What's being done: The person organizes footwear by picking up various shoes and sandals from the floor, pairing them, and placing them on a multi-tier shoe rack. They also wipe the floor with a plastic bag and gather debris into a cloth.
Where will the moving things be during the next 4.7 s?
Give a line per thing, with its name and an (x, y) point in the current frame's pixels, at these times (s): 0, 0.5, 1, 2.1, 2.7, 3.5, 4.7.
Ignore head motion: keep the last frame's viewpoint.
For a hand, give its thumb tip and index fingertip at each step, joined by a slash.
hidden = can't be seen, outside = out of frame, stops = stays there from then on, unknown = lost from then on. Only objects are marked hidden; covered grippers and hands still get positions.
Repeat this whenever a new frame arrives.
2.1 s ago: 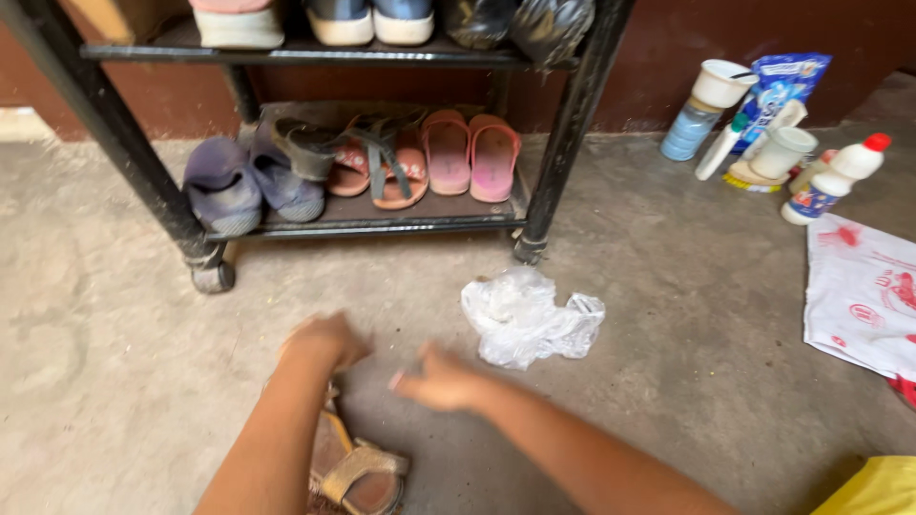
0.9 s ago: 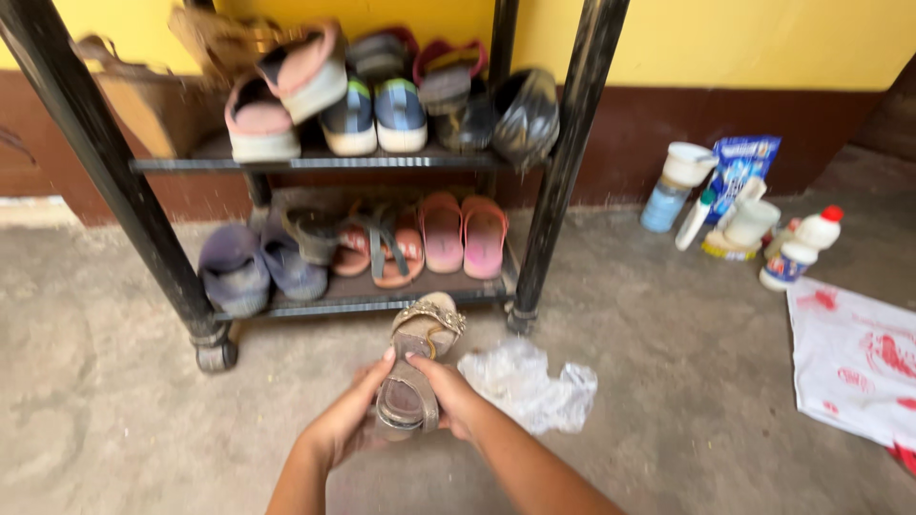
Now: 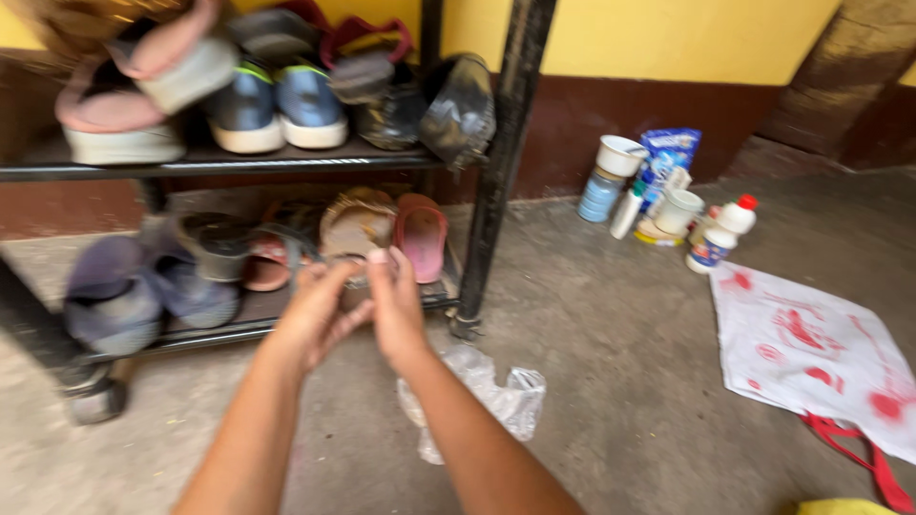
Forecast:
beige and gold sandals: (358, 236) (361, 225) (369, 217) (350, 239) stops
translucent white plastic bag: (487, 396) (487, 396) (487, 396) (487, 396) (309, 424) (378, 447) (395, 413)
left hand: (356, 261)/(338, 259) (368, 237)/(346, 235) (381, 251)/(350, 241) (327, 344)/(300, 337) (318, 465)/(308, 410) (346, 445)/(348, 425) (368, 447)/(388, 413)
right hand: (380, 257)/(382, 250) (383, 262)/(388, 254) (387, 260)/(377, 253) (398, 345)/(416, 336) (330, 430)/(335, 410) (359, 421)/(372, 397) (386, 441)/(409, 407)

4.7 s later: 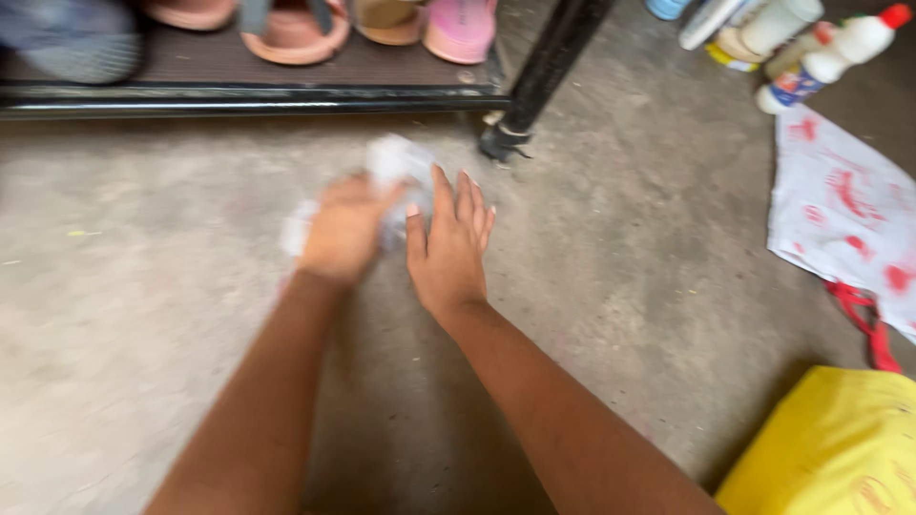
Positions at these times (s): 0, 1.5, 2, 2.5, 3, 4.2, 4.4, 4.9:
translucent white plastic bag: (379, 193) (229, 258) outside (46, 214) (385, 225) (370, 309) (205, 262) (266, 237)
left hand: (364, 228)/(388, 186) (246, 300)/(220, 237) (69, 304)/(4, 230) (80, 242)/outside (385, 267)/(384, 205) (368, 344)/(382, 282) (246, 279)/(188, 239) (264, 272)/(255, 215)
right hand: (410, 215)/(435, 173) (299, 241)/(332, 199) (225, 266)/(252, 209) (228, 284)/(256, 228) (433, 281)/(453, 236) (413, 300)/(398, 237) (441, 283)/(449, 214) (480, 259)/(502, 218)

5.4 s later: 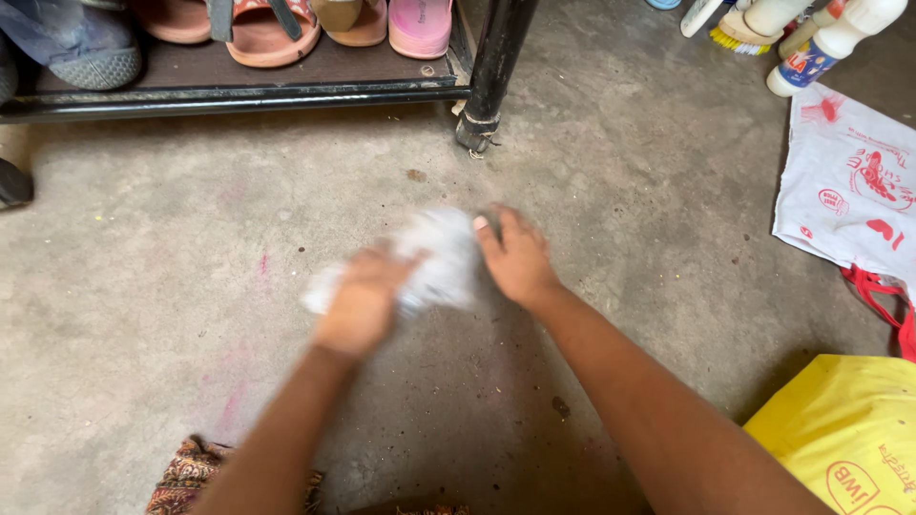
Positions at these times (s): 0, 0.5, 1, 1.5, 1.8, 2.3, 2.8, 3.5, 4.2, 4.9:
translucent white plastic bag: (415, 265) (300, 183) (531, 222) (527, 339) (480, 333) (452, 297) (336, 278) (22, 393) (256, 234) (295, 138)
orange and brown patterned cloth: (200, 479) (200, 479) (200, 479) (200, 479) (200, 479) (200, 479) (200, 479) (200, 479) outside outside
left hand: (408, 300)/(429, 255) (339, 215)/(310, 183) (527, 271)/(541, 236) (516, 351)/(539, 348) (468, 340)/(498, 319) (414, 319)/(421, 287) (329, 267)/(322, 246) (56, 442)/outside (258, 287)/(248, 241) (254, 116)/(255, 109)
right hand: (477, 230)/(494, 209) (474, 278)/(486, 217) (619, 306)/(616, 223) (540, 380)/(548, 378) (513, 351)/(508, 348) (460, 333)/(456, 295) (363, 287)/(364, 254) outside/(148, 510) (324, 424)/(277, 410) (278, 430)/(283, 412)

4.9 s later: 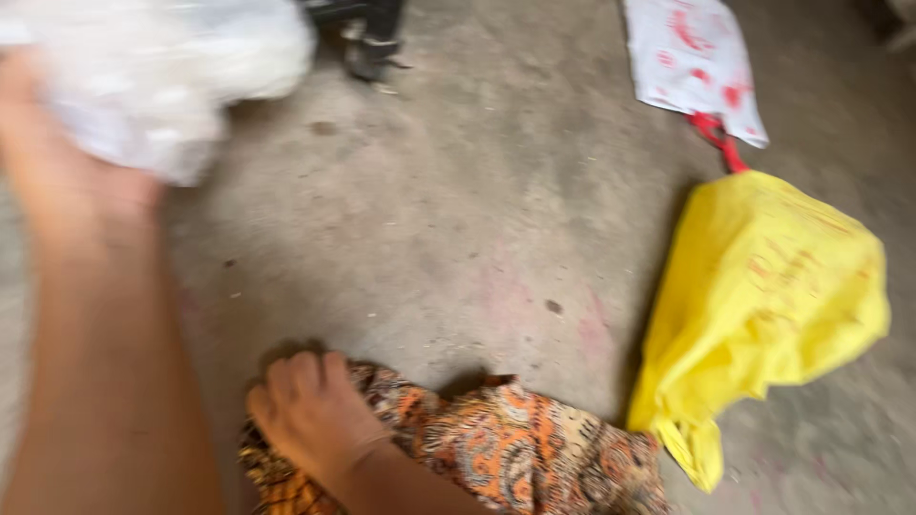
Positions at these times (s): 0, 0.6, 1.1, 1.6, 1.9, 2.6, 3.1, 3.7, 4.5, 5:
translucent white plastic bag: (165, 72) outside outside (117, 17) (116, 20) (82, 243) (278, 235) (206, 198) (303, 193) (288, 184)
orange and brown patterned cloth: (458, 446) (455, 423) (407, 365) (407, 351) (410, 339) (414, 354) (435, 388) (646, 252) (620, 181) (634, 189)
left hand: (93, 46)/(87, 37) outside outside/(59, 19) (62, 15)/(18, 57) (59, 11)/(3, 76) outside (261, 240)/(236, 221) (160, 218)/(125, 188) (277, 192)/(238, 178) (225, 165)/(206, 166)
right hand: (276, 414)/(274, 395) (266, 373)/(269, 358) (208, 280)/(204, 263) (134, 425)/(106, 364) (173, 430)/(126, 358) (343, 451)/(283, 416) (405, 463)/(339, 467) (588, 161)/(532, 128) (627, 138)/(623, 125) (440, 191)/(449, 141)

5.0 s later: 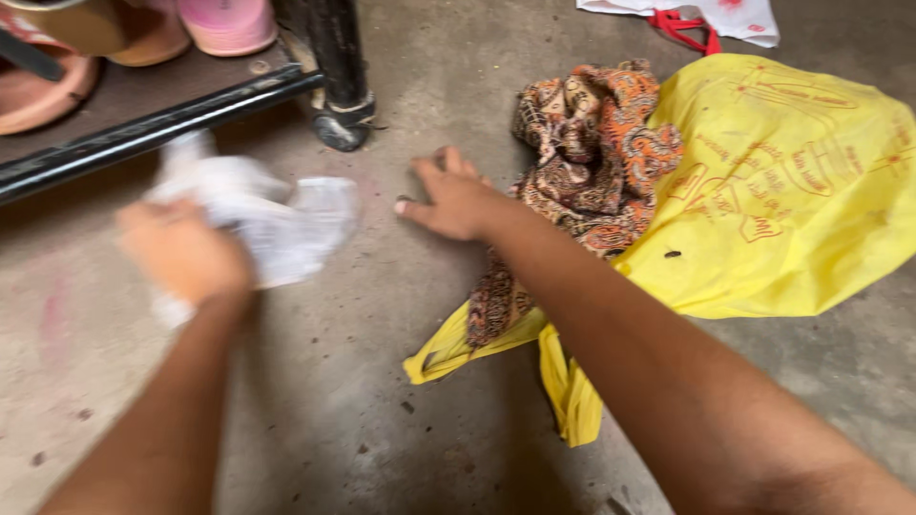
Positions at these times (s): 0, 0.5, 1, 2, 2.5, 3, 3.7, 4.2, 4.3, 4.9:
translucent white plastic bag: (255, 217) (431, 265) (367, 258) (302, 219) (257, 284) (319, 330) (228, 408) (262, 395) (278, 390) (353, 311)
orange and brown patterned cloth: (584, 172) (584, 172) (584, 172) (584, 172) (584, 172) (584, 172) (584, 172) (584, 172) (584, 172) (569, 160)
left hand: (189, 204)/(175, 206) (387, 261)/(402, 236) (339, 274)/(340, 258) (330, 237)/(289, 212) (270, 286)/(258, 277) (282, 342)/(286, 314) (211, 403)/(198, 339) (235, 388)/(230, 350) (253, 384)/(245, 350) (340, 303)/(330, 274)
right hand: (399, 210)/(412, 163) (406, 175)/(400, 175) (397, 222)/(401, 222) (368, 135)/(379, 142) (319, 162)/(328, 179) (315, 255)/(359, 240) (311, 406)/(306, 365) (380, 358)/(384, 315) (413, 351)/(415, 289) (479, 257)/(481, 219)

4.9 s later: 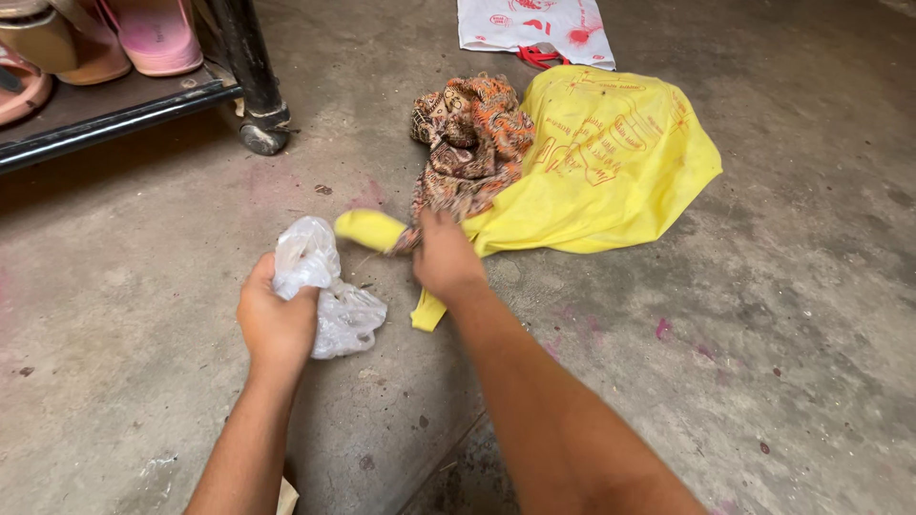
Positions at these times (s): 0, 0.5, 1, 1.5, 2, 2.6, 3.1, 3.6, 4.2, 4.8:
translucent white plastic bag: (322, 286) (288, 245) (155, 271) (314, 224) (327, 270) (395, 169) (363, 141) (273, 202) (293, 199) (391, 178)
orange and brown patterned cloth: (465, 150) (550, 158) (528, 153) stops
yellow bag with red print: (601, 164) (627, 122) (531, 101) stops
left hand: (311, 279)/(302, 258) (286, 244)/(258, 222) (174, 276)/(128, 260) (312, 228)/(318, 192) (312, 259)/(325, 229) (289, 225)/(280, 208) (316, 253)/(302, 228) (278, 221)/(274, 228) (327, 201)/(319, 188) (314, 192)/(314, 188)
right hand: (423, 249)/(421, 219) (567, 261)/(609, 227) (445, 224)/(464, 215) (438, 240)/(452, 235) (344, 216)/(356, 189) (446, 171)/(441, 149) (382, 157)/(410, 149) (322, 222)/(318, 220) (343, 208)/(350, 163) (428, 229)/(419, 198)

